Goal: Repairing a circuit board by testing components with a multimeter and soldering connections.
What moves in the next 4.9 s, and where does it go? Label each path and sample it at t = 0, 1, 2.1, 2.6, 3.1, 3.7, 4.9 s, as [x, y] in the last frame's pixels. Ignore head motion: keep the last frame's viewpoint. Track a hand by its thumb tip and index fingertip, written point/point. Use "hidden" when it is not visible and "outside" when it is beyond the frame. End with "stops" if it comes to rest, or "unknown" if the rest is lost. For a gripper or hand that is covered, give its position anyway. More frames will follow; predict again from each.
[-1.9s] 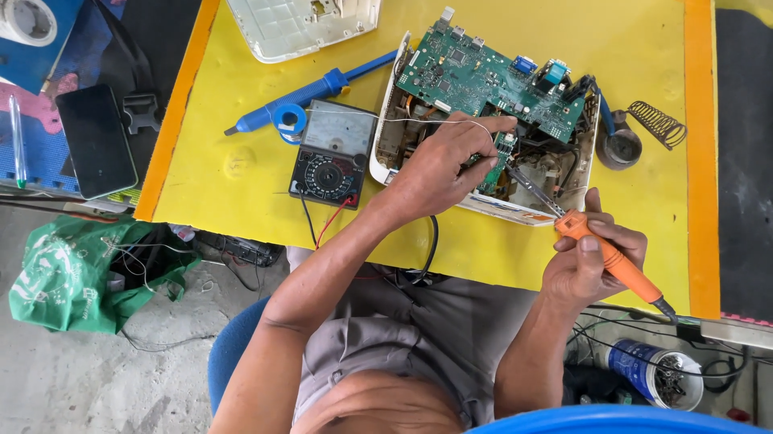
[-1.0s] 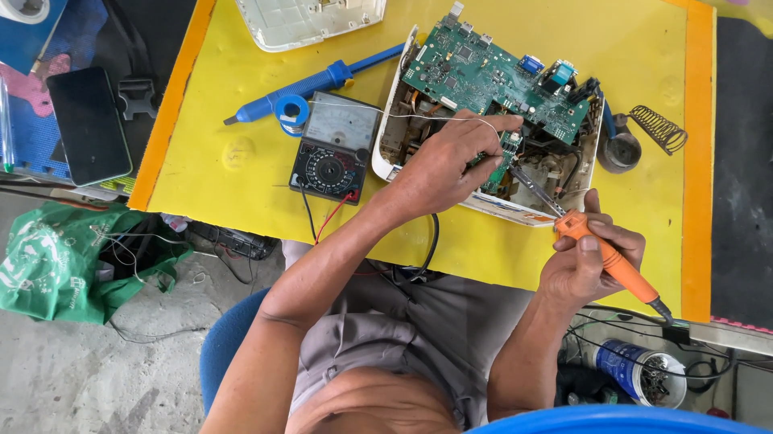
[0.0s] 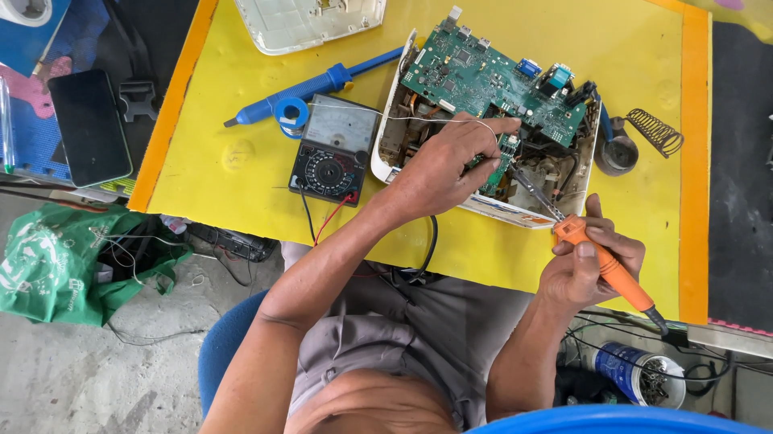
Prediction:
orange soldering iron: [586, 242] [577, 254] stops
right hand: [587, 243]/[595, 238] [575, 254]/[588, 251] [585, 255]/[595, 253] stops

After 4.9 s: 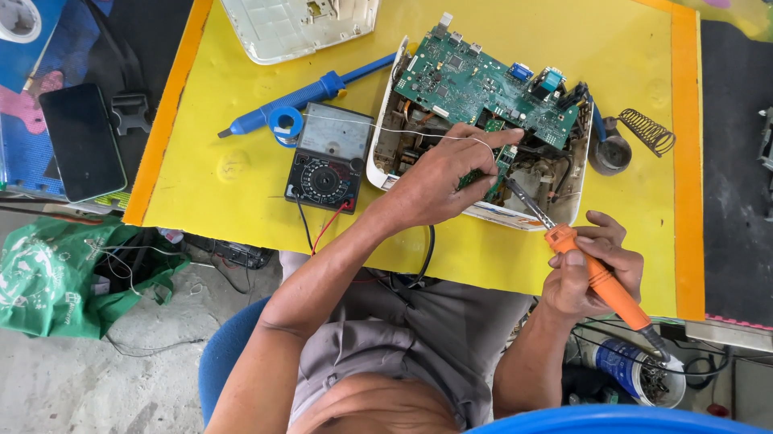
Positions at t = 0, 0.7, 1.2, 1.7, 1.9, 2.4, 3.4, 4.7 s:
orange soldering iron: [575, 253] [703, 295] [663, 265] [558, 266] [550, 267] [550, 263] [606, 247] [549, 184]
left hand: [496, 178]/[485, 183] [495, 179]/[487, 183] [492, 176]/[485, 181] [491, 178]/[485, 182] [489, 177]/[483, 181] [492, 178]/[483, 183] [494, 179]/[484, 183] [496, 164]/[497, 167]
right hand: [579, 251]/[589, 250] [701, 297]/[713, 299] [674, 271]/[671, 269] [540, 266]/[548, 263] [535, 266]/[540, 260] [537, 263]/[544, 256] [615, 245]/[615, 239] [495, 196]/[543, 176]

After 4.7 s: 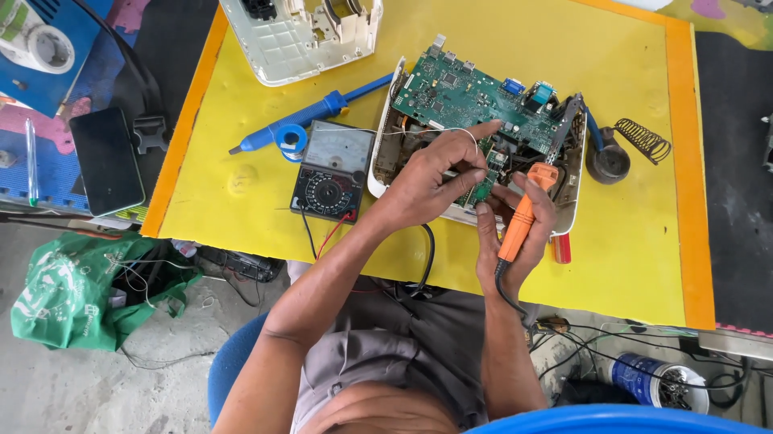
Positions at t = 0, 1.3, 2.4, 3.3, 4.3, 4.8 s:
orange soldering iron: [536, 192] [538, 141] [547, 125] [550, 135] [607, 212] [585, 222]
strand of solder wire: [407, 133] [405, 122] [409, 113] [412, 138] stops
small narrow green circuit board: [489, 172] [486, 154] [494, 145] [501, 143] stops
left hand: [482, 173]/[483, 176] [483, 150]/[484, 152] [481, 139]/[484, 140] [487, 159]/[490, 155] [488, 167]/[490, 168] [488, 168]/[490, 167]
right hand: [486, 204]/[530, 183] [501, 164]/[528, 133] [508, 157]/[540, 121] [508, 161]/[543, 129] [615, 212]/[616, 211] [591, 212]/[596, 220]

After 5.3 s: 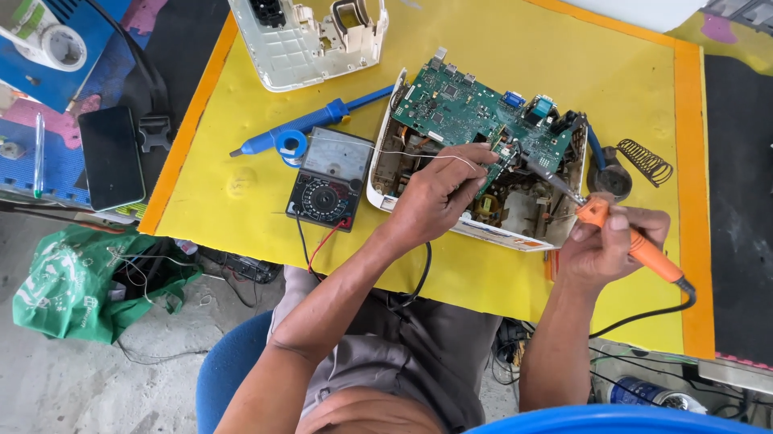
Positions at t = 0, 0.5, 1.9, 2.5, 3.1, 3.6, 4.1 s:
orange soldering iron: [606, 223] [588, 205] [593, 224] [590, 225] [589, 224] [594, 225] [596, 226]
right hand: [618, 215]/[622, 219] [575, 205]/[587, 194] [601, 217]/[599, 212] [597, 218]/[595, 212] [597, 217]/[593, 212] [604, 216]/[599, 213] [605, 219]/[601, 216]

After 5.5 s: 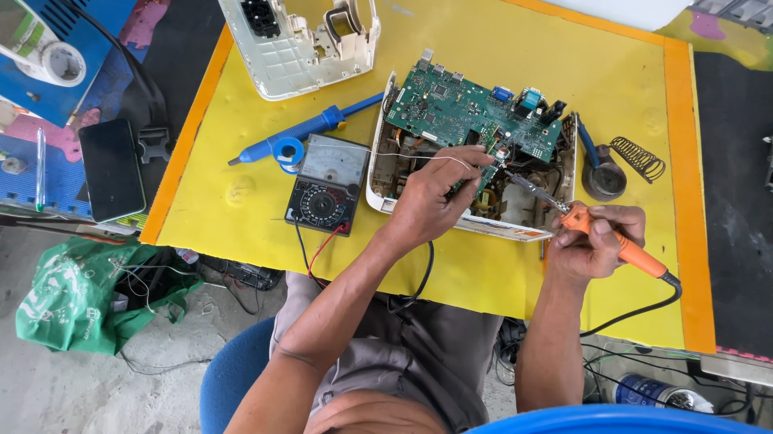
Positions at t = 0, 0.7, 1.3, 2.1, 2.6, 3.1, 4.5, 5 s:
orange soldering iron: [592, 228] [587, 229] [585, 230] [582, 236] [561, 255] [557, 253] [553, 257] [549, 255]
right hand: [598, 221]/[594, 215] [592, 224]/[589, 218] [591, 225]/[587, 218] [589, 230]/[586, 223] [565, 248]/[572, 249] [560, 249]/[565, 242] [551, 255]/[554, 247] [544, 251]/[548, 245]

